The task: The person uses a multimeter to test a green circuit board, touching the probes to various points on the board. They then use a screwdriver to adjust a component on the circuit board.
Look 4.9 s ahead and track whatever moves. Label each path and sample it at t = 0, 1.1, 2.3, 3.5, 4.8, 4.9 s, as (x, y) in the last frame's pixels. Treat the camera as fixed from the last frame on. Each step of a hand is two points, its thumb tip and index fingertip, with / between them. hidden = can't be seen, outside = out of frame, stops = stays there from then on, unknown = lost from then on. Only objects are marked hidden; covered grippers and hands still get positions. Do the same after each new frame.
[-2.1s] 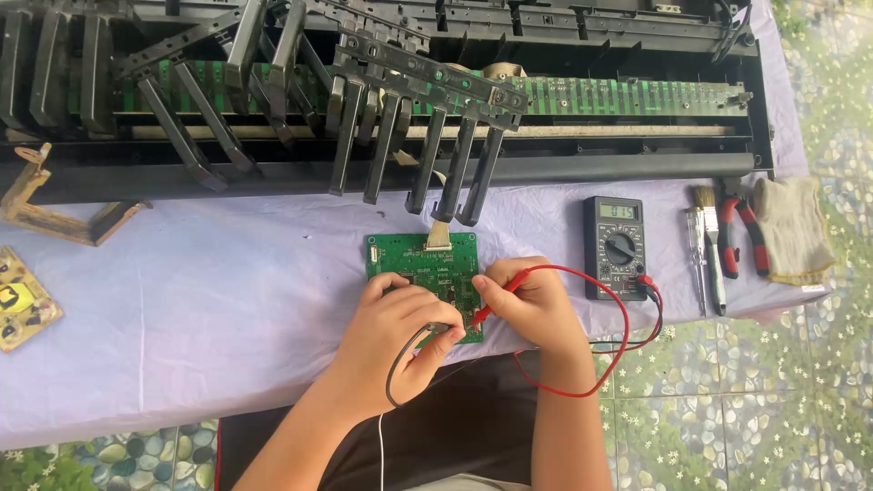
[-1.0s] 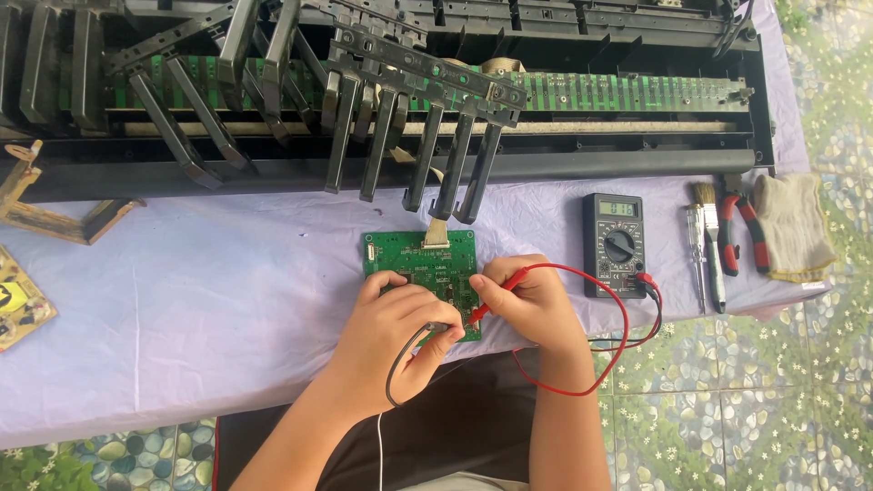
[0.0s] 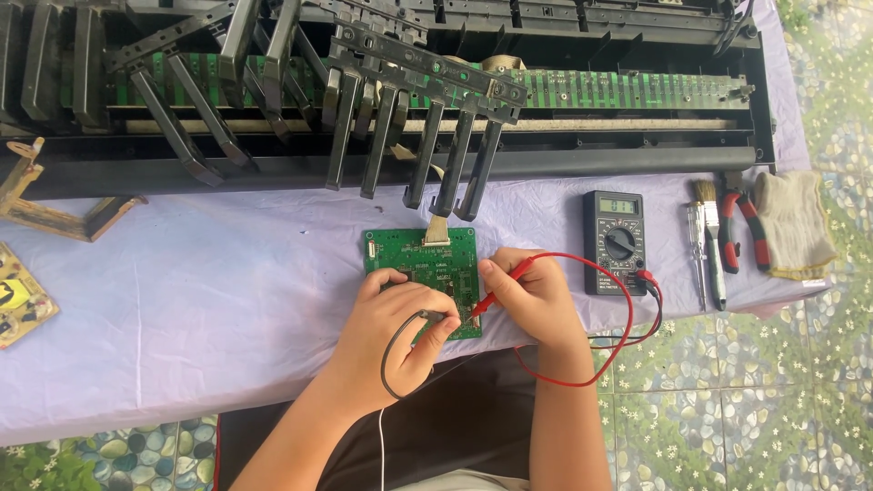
red multimeter probe: (499, 288) (497, 275) (506, 252) (482, 261) stops
black multimeter probe: (434, 315) (416, 303) (419, 298) (397, 281) stops
left hand: (450, 315)/(451, 324) (430, 301)/(436, 314) (431, 294)/(447, 281) (408, 274)/(420, 265) stops
right hand: (482, 264)/(511, 295) (487, 251)/(489, 272) (509, 232)/(492, 256) (470, 255)/(462, 265) stops

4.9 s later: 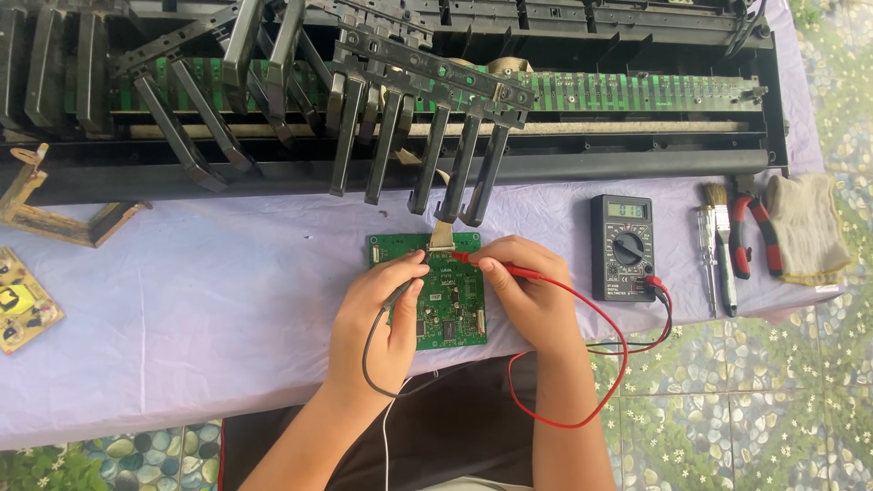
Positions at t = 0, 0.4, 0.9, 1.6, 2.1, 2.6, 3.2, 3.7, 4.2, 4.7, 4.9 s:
red multimeter probe: (491, 265) (488, 264) (487, 265) (485, 265) (486, 266) (506, 266) (507, 270) (511, 279) stops
left hand: (414, 281)/(427, 272) (417, 283)/(430, 274) (415, 281)/(430, 273) (418, 282)/(432, 275) (418, 282)/(432, 275) (426, 285)/(440, 269) (419, 284)/(429, 273) (424, 290)/(438, 274) (435, 291)/(446, 273) (432, 293)/(446, 280) (430, 293)/(446, 284)
right hand: (481, 258)/(471, 265) (477, 259)/(468, 267) (474, 260)/(467, 267) (471, 262)/(465, 268) (474, 260)/(467, 266) (505, 245)/(493, 262) (508, 249)/(498, 270) (516, 251)/(503, 279) (506, 251)/(493, 281) stops

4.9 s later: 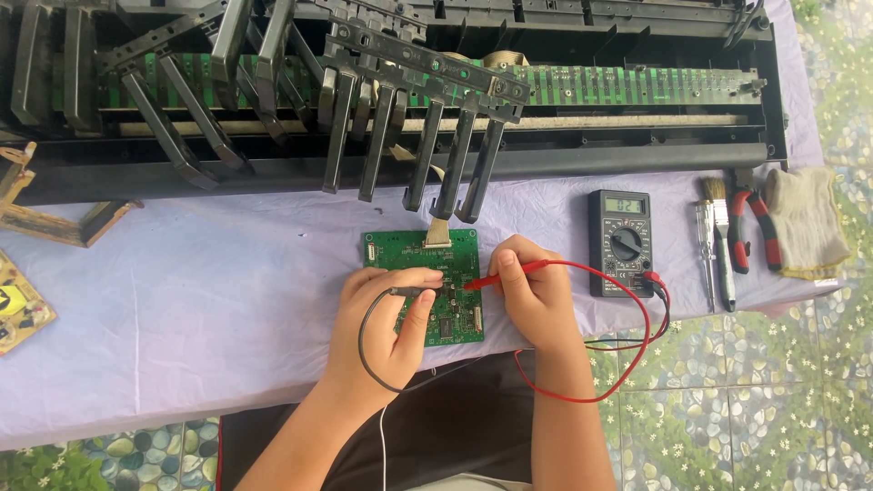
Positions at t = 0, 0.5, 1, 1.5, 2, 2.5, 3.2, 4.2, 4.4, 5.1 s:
black multimeter probe: (411, 291) (413, 293) (413, 293) (414, 293) (417, 293) (417, 295) (428, 317) (449, 329) stops
left hand: (425, 290)/(441, 281) (425, 292)/(442, 286) (426, 294)/(441, 291) (427, 293)/(441, 286) (428, 292)/(442, 291) (428, 292)/(439, 298) (443, 314)/(454, 313) (461, 328)/(471, 322) stops

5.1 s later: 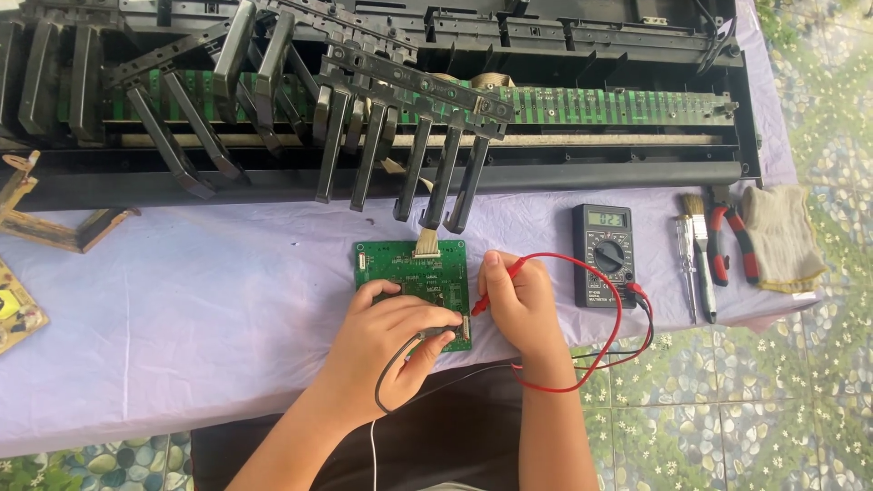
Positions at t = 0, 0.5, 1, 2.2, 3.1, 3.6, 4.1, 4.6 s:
right hand: (492, 253)/(485, 301) (491, 254)/(487, 301) (493, 253)/(491, 300) (478, 264)/(485, 307) (477, 264)/(485, 306) (472, 268)/(483, 309) (463, 276)/(492, 308) (462, 277)/(488, 309)

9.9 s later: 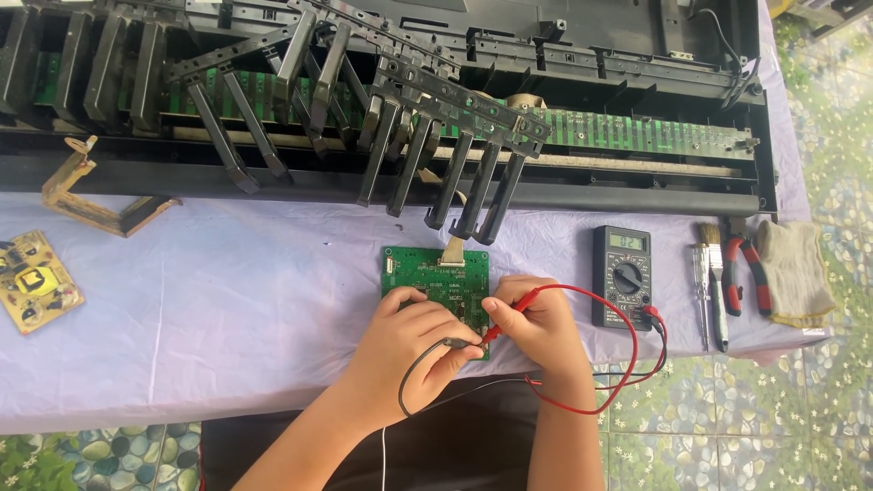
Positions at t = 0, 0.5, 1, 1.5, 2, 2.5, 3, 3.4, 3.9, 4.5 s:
red multimeter probe: (509, 315) (509, 316) (509, 316) (513, 315) (520, 305) (520, 305) (518, 305) (518, 306) (537, 311) (510, 311)
right hand: (483, 298)/(508, 326) (483, 297)/(510, 326) (483, 297)/(509, 325) (490, 293)/(523, 323) (506, 275)/(524, 320) (506, 275)/(514, 320) (503, 276)/(515, 320) (501, 278)/(520, 321) (529, 280)/(533, 323) (492, 289)/(515, 326)

